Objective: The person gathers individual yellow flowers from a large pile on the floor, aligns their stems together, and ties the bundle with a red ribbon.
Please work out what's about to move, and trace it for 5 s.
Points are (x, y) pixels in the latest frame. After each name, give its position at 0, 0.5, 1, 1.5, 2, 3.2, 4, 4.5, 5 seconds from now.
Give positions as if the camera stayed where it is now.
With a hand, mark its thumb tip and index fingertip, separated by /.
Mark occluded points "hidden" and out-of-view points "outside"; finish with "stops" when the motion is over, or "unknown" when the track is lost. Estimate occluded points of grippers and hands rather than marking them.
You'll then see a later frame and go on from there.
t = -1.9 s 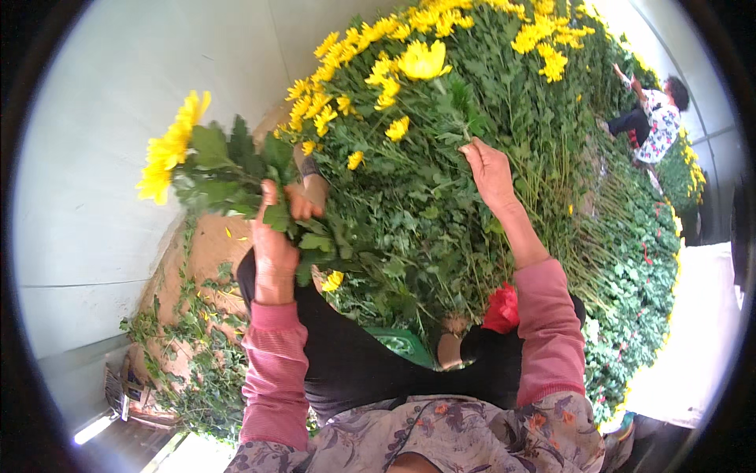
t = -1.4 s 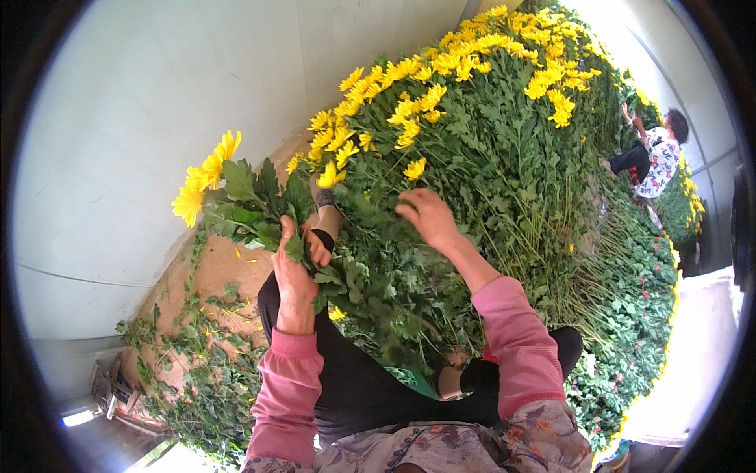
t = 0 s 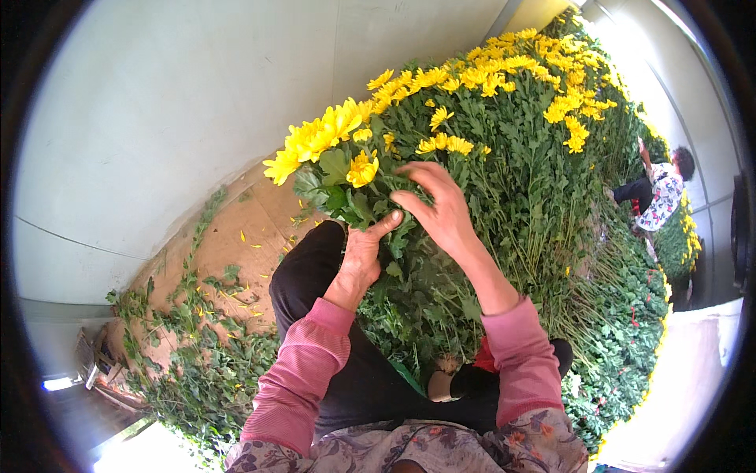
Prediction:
bunch of yellow chrysanthemums: (352, 195) (336, 198) (328, 198) (299, 210) (300, 209) (350, 196) (343, 212) (323, 196) (360, 208)
yellow chrysanthemum stem: (384, 207) (356, 202) (382, 204) hidden hidden hidden hidden hidden hidden
leafy yellow chrysanthemum stem: hidden (519, 221) (470, 197) hidden hidden hidden hidden hidden hidden
yellow chrysanthemum stem: hidden hidden hidden (473, 196) (388, 228) (413, 198) (390, 215) hidden hidden
left hand: (401, 215)/(388, 195) (378, 200)/(374, 195) (363, 201)/(369, 199) (334, 210)/(337, 215) (324, 217)/(335, 216) (387, 230)/(386, 215) (370, 246)/(366, 220) (346, 219)/(356, 210) (377, 222)/(384, 213)
right hand: (398, 199)/(406, 177) (505, 222)/(513, 212) (499, 244)/(503, 237) (482, 214)/(491, 210) (394, 242)/(407, 231) (410, 237)/(417, 221) (407, 231)/(402, 230) (495, 252)/(506, 246) (412, 275)/(418, 250)

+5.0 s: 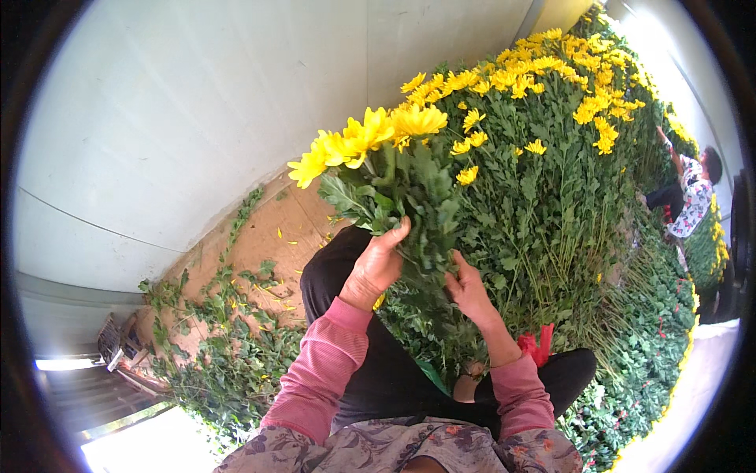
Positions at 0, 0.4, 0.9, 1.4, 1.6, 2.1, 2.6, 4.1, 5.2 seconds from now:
bunch of yellow chrysanthemums: (390, 207) (383, 206) (395, 203) (287, 273) (268, 311) (284, 305) (339, 216) (332, 219) (337, 238)
short yellow chrysanthemum stem: (392, 316) (392, 316) (392, 316) (392, 316) (392, 316) (389, 307) (432, 224) (341, 216) (325, 232)
long yellow chrysanthemum stem: hidden hidden hidden hidden hidden hidden hidden (416, 220) (383, 277)
left hand: (405, 219)/(413, 211) (391, 217)/(405, 208) (420, 222)/(417, 206) (294, 278)/(308, 259) (264, 324)/(271, 305) (283, 320)/(293, 302) (366, 233)/(368, 223) (349, 226)/(367, 222) (333, 231)/(339, 220)
right hand: (439, 273)/(447, 249) (443, 268)/(445, 242) (436, 276)/(446, 242) (422, 267)/(424, 262) (396, 329)/(403, 321) (392, 320)/(395, 330) (442, 268)/(428, 268) (433, 258)/(433, 251) (506, 342)/(510, 331)

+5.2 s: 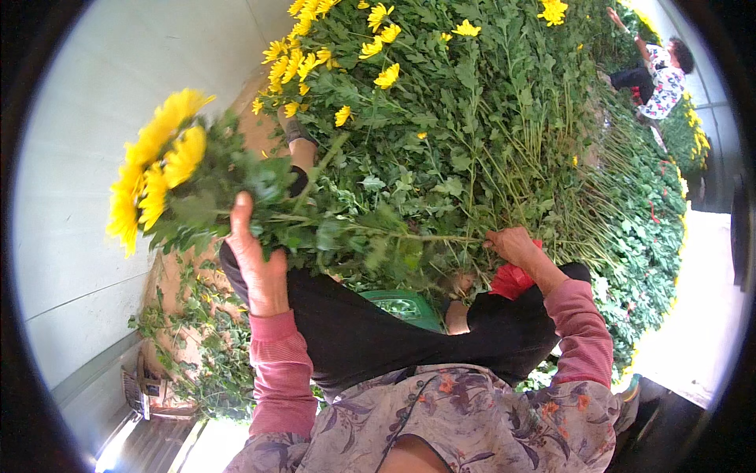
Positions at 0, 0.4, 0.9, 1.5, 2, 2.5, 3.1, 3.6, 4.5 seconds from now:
bunch of yellow chrysanthemums: (242, 203) (271, 176) (268, 175) (267, 194) (268, 209) (218, 205) (235, 188) (240, 184) (255, 179)
short yellow chrysanthemum stem: (207, 213) (233, 170) (231, 189) hidden hidden hidden hidden hidden hidden
long yellow chrysanthemum stem: (319, 221) (298, 186) (300, 180) hidden hidden hidden hidden hidden hidden
left hand: (231, 200)/(241, 182) (254, 185)/(272, 168) (280, 187)/(275, 168) (312, 211)/(301, 178) (327, 235)/(312, 200) (230, 204)/(243, 188) (258, 188)/(263, 178) (272, 185)/(267, 166) (292, 183)/(278, 160)
right hand: (487, 250)/(489, 237) (466, 108)/(487, 93) (361, 187)/(346, 162) (352, 235)/(344, 202) (264, 221)/(257, 163) (443, 213)/(444, 201) (412, 110)/(420, 81) (396, 50)/(372, 38) (373, 30)/(377, 22)

